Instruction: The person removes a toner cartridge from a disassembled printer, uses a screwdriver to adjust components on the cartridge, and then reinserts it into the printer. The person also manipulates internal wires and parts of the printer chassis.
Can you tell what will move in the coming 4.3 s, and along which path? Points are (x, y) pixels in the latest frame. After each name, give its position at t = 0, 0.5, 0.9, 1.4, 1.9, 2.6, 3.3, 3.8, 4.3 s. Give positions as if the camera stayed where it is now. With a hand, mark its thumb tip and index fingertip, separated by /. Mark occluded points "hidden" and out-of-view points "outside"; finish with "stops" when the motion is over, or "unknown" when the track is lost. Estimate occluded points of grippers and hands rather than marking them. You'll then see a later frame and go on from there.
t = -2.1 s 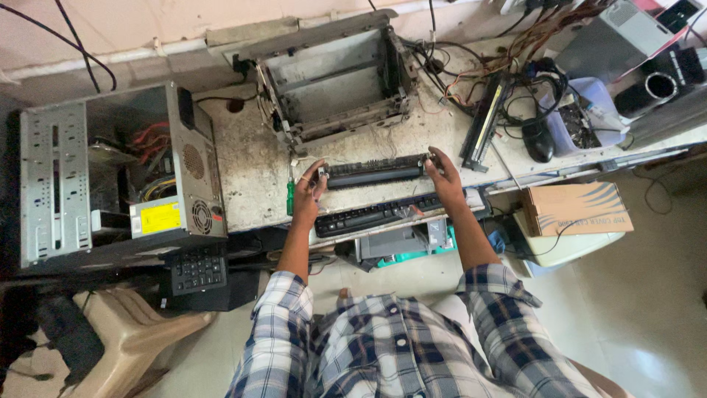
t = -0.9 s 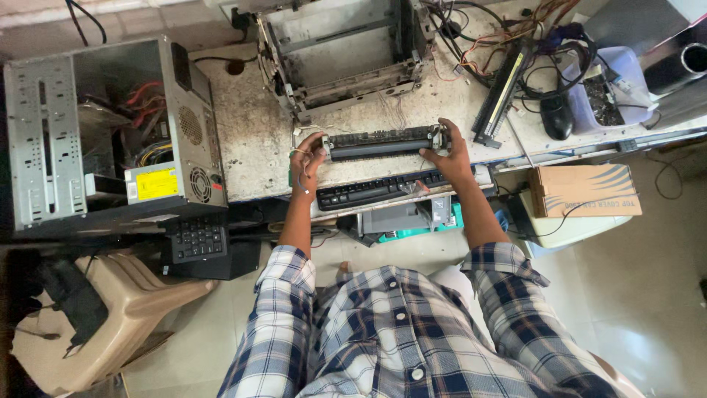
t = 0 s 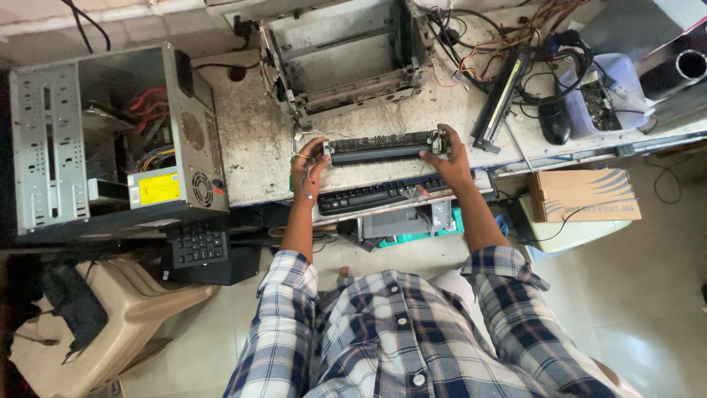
right hand: (421, 156)/(437, 126) (421, 157)/(437, 127) (421, 156)/(437, 127) (421, 156)/(437, 125) (421, 156)/(437, 126) (422, 155)/(438, 126) (447, 144)/(449, 129) (435, 139)/(431, 130) (435, 137)/(433, 130)

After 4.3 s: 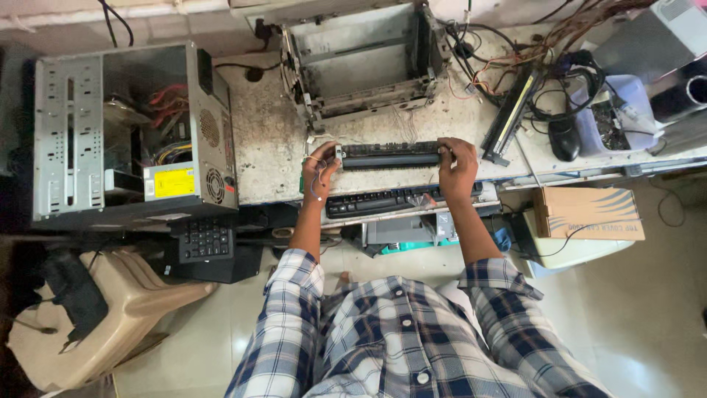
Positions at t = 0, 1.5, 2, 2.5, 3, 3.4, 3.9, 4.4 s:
grey plastic printer housing panel: (409, 230) (409, 230) (409, 230) (409, 230) (409, 230) (382, 272) stops
left hand: (340, 160)/(335, 143) (342, 156)/(331, 140) (350, 173)/(334, 150) (351, 185)/(333, 154) (340, 187)/(336, 176) (326, 179)/(324, 171) (327, 171)/(322, 170) unknown
right hand: (444, 148)/(442, 141) (437, 145)/(442, 128) (430, 156)/(443, 139) (430, 160)/(447, 142) (485, 152)/(511, 143) (401, 258)/(389, 246) (404, 258)/(392, 244) (405, 263)/(394, 239)

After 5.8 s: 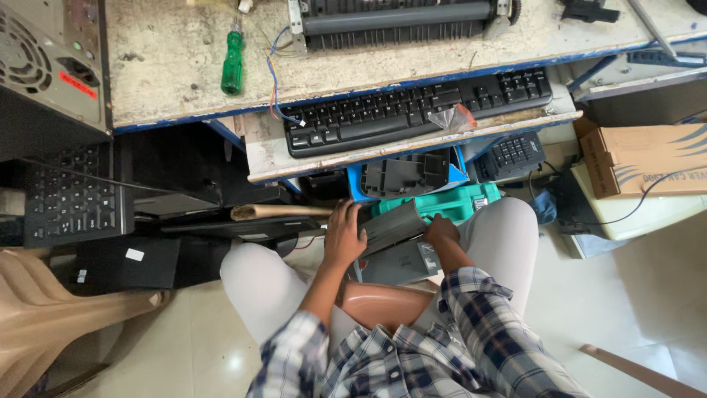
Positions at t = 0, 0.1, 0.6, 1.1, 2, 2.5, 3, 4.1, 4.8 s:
black cover with yellow label: (588, 9) (588, 9) (588, 9) (588, 9) (588, 9) (588, 9) (588, 9) (588, 9) outside
grey plastic printer housing panel: (394, 244) (393, 242) (394, 248) (405, 245) (614, 208) (695, 185) (602, 157) hidden hidden
left hand: (361, 231)/(355, 204) (361, 243)/(349, 205) (359, 262)/(358, 221) (365, 260)/(366, 219) (510, 216)/(520, 157) (608, 197)/(605, 156) (601, 140)/(576, 134) (389, 72)/(388, 59) outside
right hand: (423, 234)/(437, 220) (423, 231)/(436, 220) (430, 234)/(437, 226) (438, 228)/(450, 220) (697, 277)/outside (667, 227)/(675, 229) (570, 166)/(595, 150) (577, 59)/(614, 49) outside

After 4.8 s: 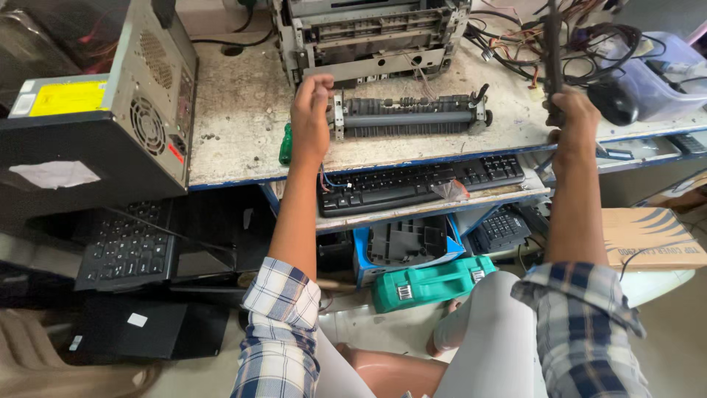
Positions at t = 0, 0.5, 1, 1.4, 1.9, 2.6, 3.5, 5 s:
black cover with yellow label: (553, 61) (415, 124) (405, 122) (409, 118) (409, 120) (408, 117) stops
left hand: (327, 89)/(331, 78) (297, 81)/(320, 101) (317, 86)/(327, 110) (333, 95)/(337, 90) (333, 91)/(342, 94) (338, 124)/(345, 88) (336, 110)/(343, 91) (345, 129)/(340, 83)
right hand: (554, 99)/(551, 90) (467, 158)/(453, 119) (461, 152)/(440, 118) (459, 143)/(471, 90) (461, 143)/(484, 79) (460, 137)/(481, 80) (474, 117)/(481, 85) (473, 124)/(480, 84)

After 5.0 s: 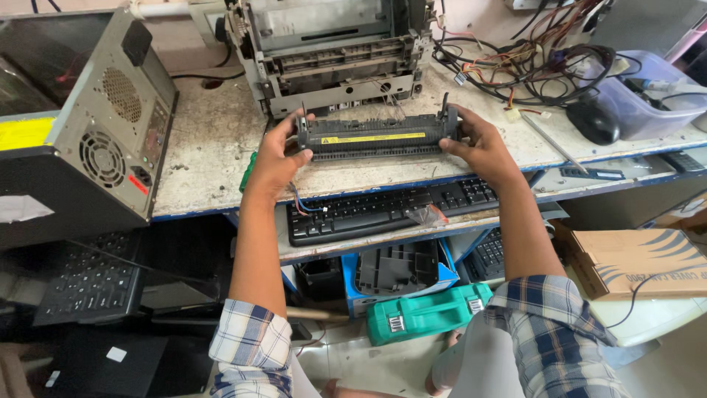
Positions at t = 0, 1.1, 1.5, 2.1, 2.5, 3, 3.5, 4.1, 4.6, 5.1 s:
green-handled screwdriver: (249, 170) (249, 170) (249, 170) (249, 170) (249, 170) (249, 170) (256, 160) (406, 285) (551, 91) (535, 108)
left hand: (312, 156)/(305, 111) (309, 140)/(312, 119) (309, 132)/(312, 122) (304, 130)/(308, 121) (303, 133)/(306, 119) (294, 128)/(286, 111) (261, 174)/(243, 172) (392, 316)/(381, 288) (224, 195)/(214, 172) (225, 190)/(226, 183)
right hand: (442, 147)/(447, 107) (451, 115)/(450, 117) (438, 151)/(448, 112) (435, 146)/(446, 110) (446, 132)/(449, 111) (466, 106)/(465, 99) (480, 103)/(475, 100) (407, 266)/(412, 263) (546, 91)/(546, 88) (535, 95)/(528, 102)

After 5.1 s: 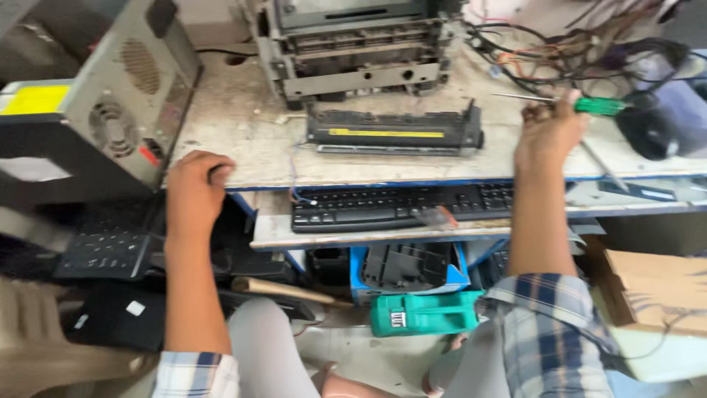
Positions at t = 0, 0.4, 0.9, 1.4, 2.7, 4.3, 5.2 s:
printer roller assembly with wires: (393, 133) (393, 133) (389, 133) (389, 132) (389, 132) (393, 147) (389, 129)
black cover with yellow label: (389, 133) (389, 133) (384, 133) (384, 133) (383, 132) (389, 150) (384, 129)
green-handled screwdriver: (577, 104) (577, 101) (577, 103) (575, 101) (574, 99) (577, 107) (552, 54)
left hand: (227, 168)/(229, 160) (407, 128)/(419, 123) (459, 123)/(462, 111) (458, 119)/(462, 113) (455, 127)/(454, 121) (445, 350)/(435, 348) (450, 122)/(448, 111)
right hand: (578, 90)/(569, 97) (573, 90)/(569, 96) (572, 90)/(568, 97) (570, 89)/(568, 96) (568, 88)/(567, 92) (566, 97)/(566, 94) (542, 69)/(619, 12)

